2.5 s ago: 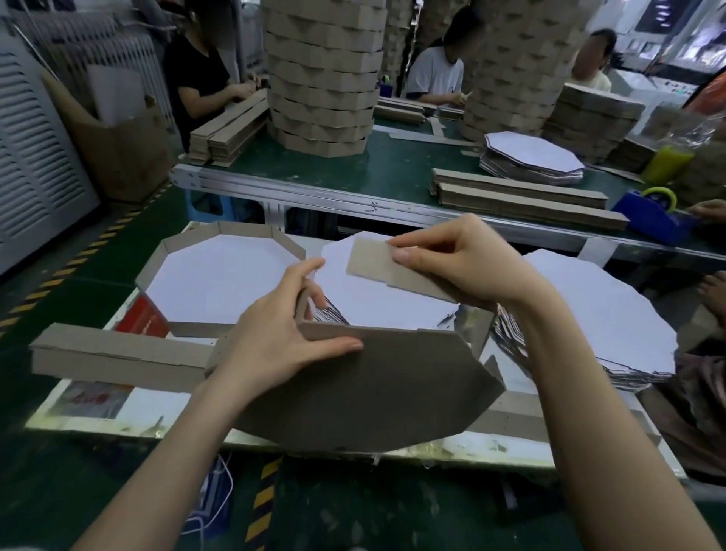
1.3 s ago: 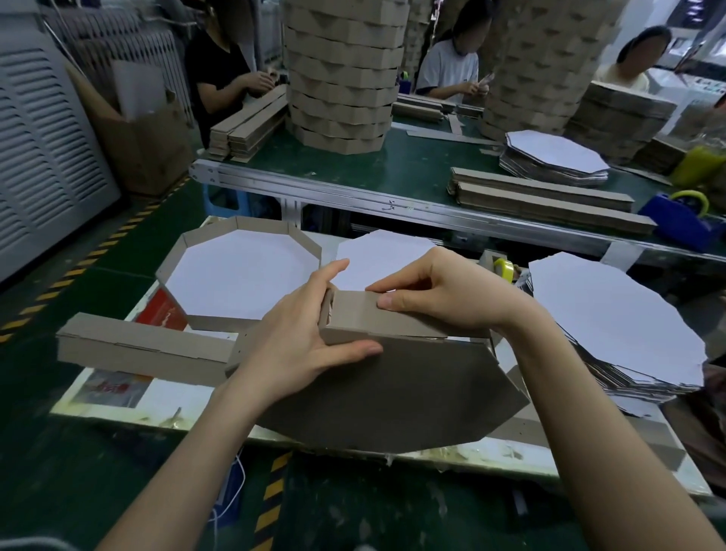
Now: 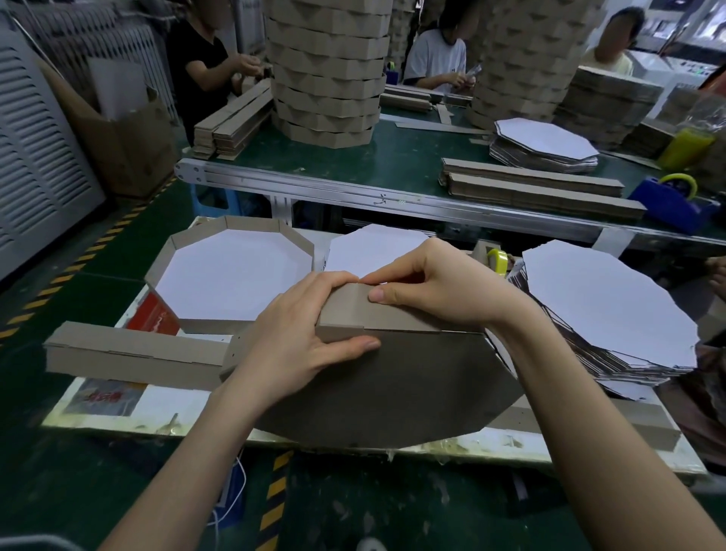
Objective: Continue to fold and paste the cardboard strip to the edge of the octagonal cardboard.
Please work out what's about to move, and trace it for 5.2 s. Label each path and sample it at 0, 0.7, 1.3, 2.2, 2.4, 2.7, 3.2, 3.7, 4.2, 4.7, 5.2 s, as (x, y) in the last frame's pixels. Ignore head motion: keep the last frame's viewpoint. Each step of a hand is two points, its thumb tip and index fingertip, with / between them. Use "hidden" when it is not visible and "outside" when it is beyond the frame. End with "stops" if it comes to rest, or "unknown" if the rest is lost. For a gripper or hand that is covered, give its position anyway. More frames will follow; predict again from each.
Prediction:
octagonal cardboard tray with folded rim strip: (374, 375) (375, 371) (374, 371) (430, 347) (444, 332) (449, 319) (453, 315) (439, 326) (380, 367) (365, 391) (370, 395)
piece of clear tape: hidden hidden hidden hidden hidden hidden (502, 314) (493, 296) (444, 221) (408, 304) (416, 331)
left hand: (378, 337)/(364, 279) (391, 327)/(368, 279) (384, 318)/(392, 283) (450, 289)/(456, 276) (467, 276)/(470, 265) (472, 267)/(472, 260) (477, 270)/(479, 262) (457, 277)/(461, 267) (396, 314)/(415, 292) (386, 319)/(402, 281) (383, 334)/(413, 306)
right hand: (371, 291)/(358, 284) (411, 286)/(412, 297) (409, 285)/(407, 297) (512, 314)/(510, 313) (494, 304)/(500, 303) (491, 295)/(493, 295) (498, 321)/(495, 321) (493, 297)/(489, 294) (445, 227)/(456, 197) (418, 312)/(427, 289) (414, 337)/(438, 299)

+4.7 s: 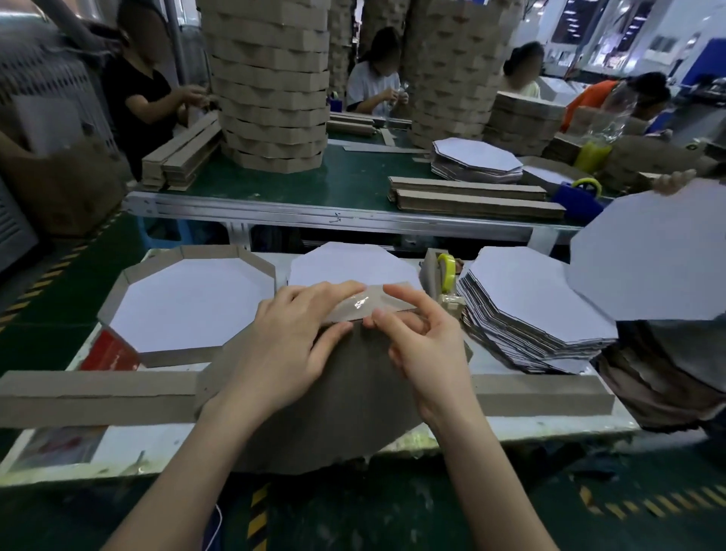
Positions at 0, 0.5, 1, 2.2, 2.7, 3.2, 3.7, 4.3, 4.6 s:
octagonal cardboard tray with folded rim strip: (335, 386) (339, 390) (343, 390) (339, 379) (324, 365) (305, 374) (295, 375) (282, 375) (286, 374)
piece of clear tape: (365, 304) (375, 328) (374, 326) hidden hidden hidden hidden hidden hidden
left hand: (347, 320)/(358, 285) (345, 333)/(370, 306) (349, 332)/(374, 307) (419, 338)/(375, 295) (325, 339)/(299, 289) (297, 338)/(264, 283) (275, 339)/(250, 284) (272, 341)/(250, 268) (284, 330)/(285, 288)
right hand: (374, 310)/(380, 289) (374, 333)/(391, 298) (374, 341)/(382, 293) (438, 274)/(420, 263) (378, 278)/(369, 279) (329, 298)/(322, 288) (312, 300)/(310, 294) (286, 308)/(285, 300) (323, 290)/(330, 304)

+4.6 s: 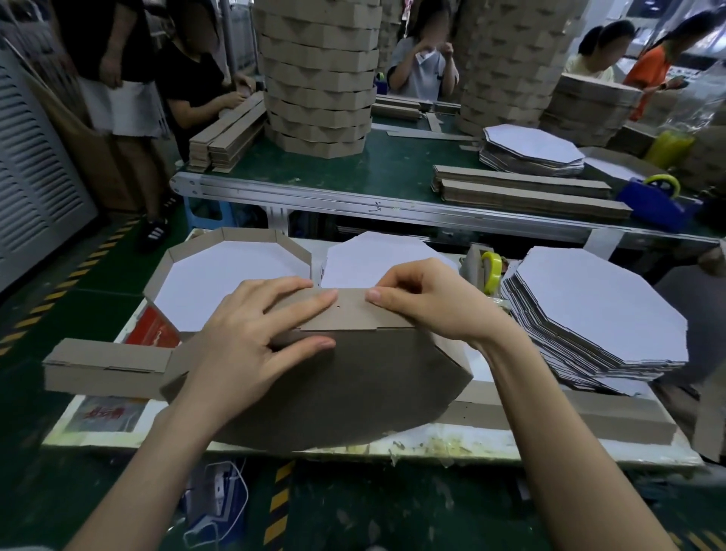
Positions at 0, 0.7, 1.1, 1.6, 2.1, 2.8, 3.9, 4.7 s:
octagonal cardboard tray with folded rim strip: (323, 377) (327, 378) (362, 362) (435, 326) (443, 319) (446, 317) (347, 366) (309, 390)
piece of clear tape: hidden hidden hidden hidden hidden (508, 339) (417, 254) (348, 319)
left hand: (325, 332)/(327, 286) (323, 333)/(338, 304) (409, 306)/(419, 290) (492, 275)/(491, 276) (495, 269)/(495, 265) (499, 274)/(498, 271) (348, 299)/(357, 274) (322, 321)/(342, 271)
right hand: (367, 290)/(373, 304) (369, 294)/(370, 310) (477, 270)/(467, 273) (486, 306)/(491, 306) (498, 298)/(500, 296) (506, 347)/(504, 349) (414, 252)/(427, 251) (355, 322)/(362, 327)

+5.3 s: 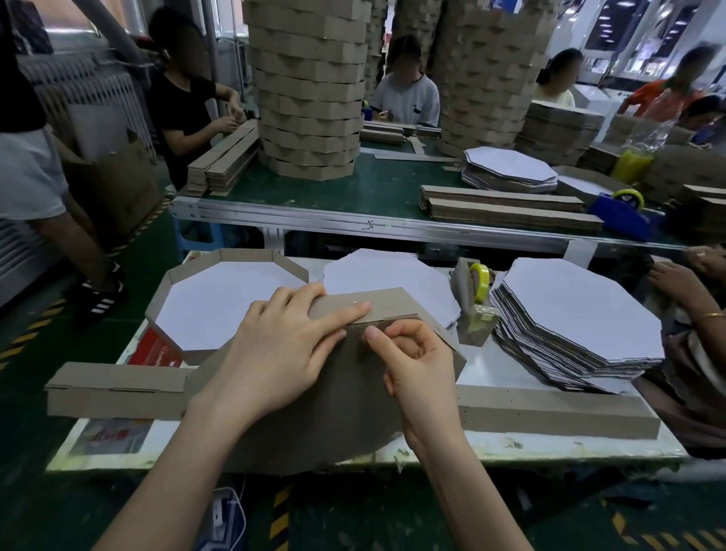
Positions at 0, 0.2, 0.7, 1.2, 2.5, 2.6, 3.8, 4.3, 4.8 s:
octagonal cardboard tray with folded rim strip: (327, 386) (328, 387) (331, 382) (346, 368) (416, 330) (417, 329) (351, 369) (348, 369) (345, 368)
piece of clear tape: hidden hidden hidden hidden hidden (488, 317) (410, 289) (408, 294) (403, 306)
left hand: (338, 321)/(366, 291) (345, 324)/(370, 297) (374, 318)/(372, 311) (411, 326)/(411, 283) (467, 287)/(452, 265) (466, 288)/(451, 266) (398, 340)/(379, 292) (403, 345)/(372, 303) (401, 343)/(370, 303)
right hand: (372, 329)/(386, 339) (369, 332)/(386, 348) (369, 337)/(399, 361) (502, 255)/(499, 270) (488, 314)/(481, 315) (488, 322)/(485, 327) (409, 285)/(395, 263) (407, 294)/(395, 275) (399, 299)/(401, 306)

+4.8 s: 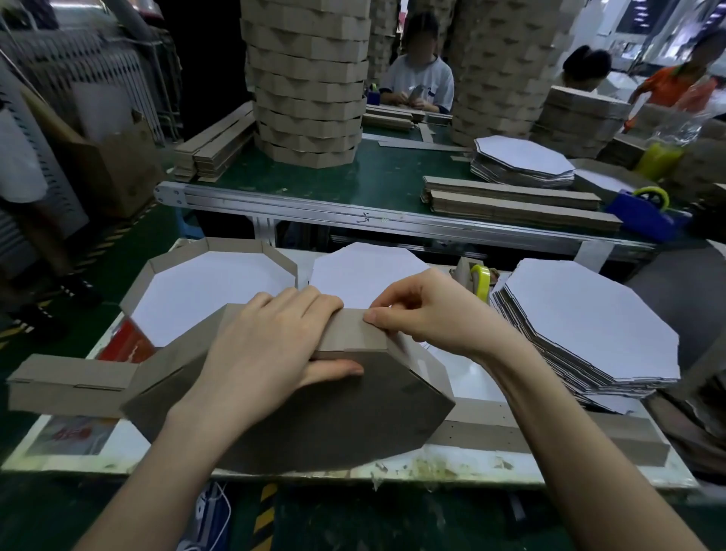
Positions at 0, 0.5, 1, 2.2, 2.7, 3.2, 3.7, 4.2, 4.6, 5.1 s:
octagonal cardboard tray with folded rim strip: (295, 392) (297, 391) (303, 392) (346, 359) (339, 358) (330, 355) (309, 374) (291, 398) stops
piece of clear tape: (370, 320) (380, 323) (384, 330) hidden hidden hidden hidden hidden hidden hidden
piece of clear tape: hidden hidden hidden hidden hidden (490, 333) (414, 276) (390, 271) (384, 296) (381, 314)
left hand: (362, 365)/(332, 315) (364, 363)/(331, 313) (367, 372)/(337, 320) (427, 307)/(386, 273) (417, 301)/(373, 277) (404, 299)/(364, 275) (374, 320)/(339, 287) (359, 344)/(342, 286) (352, 349)/(378, 286) (354, 339)/(365, 313)
right hand: (365, 312)/(369, 320) (372, 317)/(383, 338) (383, 330)/(394, 338) (477, 317)/(483, 322) (485, 317)/(480, 317) (488, 342)/(486, 344) (424, 280)/(414, 258) (392, 286)/(380, 228) (389, 309)/(369, 259) (376, 311)/(363, 305)

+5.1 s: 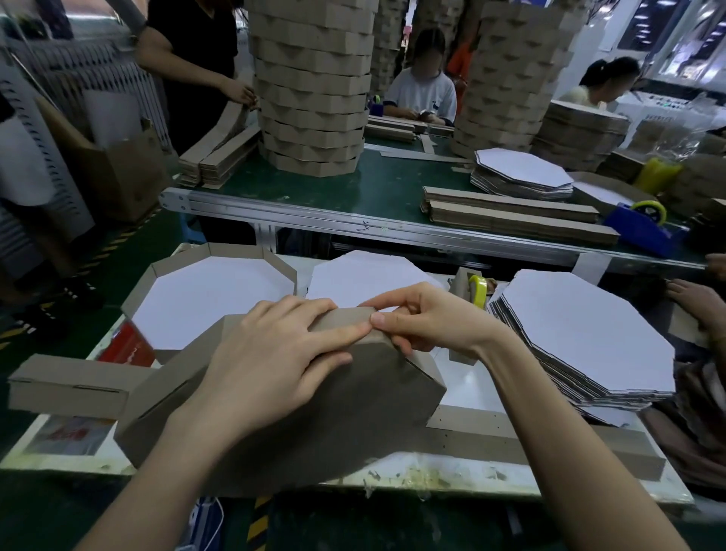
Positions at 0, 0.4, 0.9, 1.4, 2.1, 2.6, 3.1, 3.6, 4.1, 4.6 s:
octagonal cardboard tray with folded rim strip: (286, 403) (287, 403) (298, 399) (343, 377) (305, 389) (338, 383) (389, 354) (387, 345) (382, 347) (374, 365)
piece of clear tape: hidden hidden hidden hidden hidden hidden hidden hidden (486, 349) (426, 280)
left hand: (345, 344)/(357, 319) (342, 355)/(356, 323) (331, 356)/(329, 264) (278, 337)/(265, 269) (369, 360)/(350, 294) (404, 329)/(406, 299) (447, 314)/(450, 290) (447, 303)/(446, 282) (446, 304)/(445, 284) (434, 272)/(422, 280)
right hand: (368, 317)/(356, 311) (374, 323)/(372, 333) (354, 348)/(354, 308) (463, 360)/(463, 320) (428, 331)/(420, 281) (462, 285)/(452, 283) (469, 330)/(475, 334) (475, 341)/(474, 338) (486, 358)/(480, 360) (457, 287)/(436, 270)

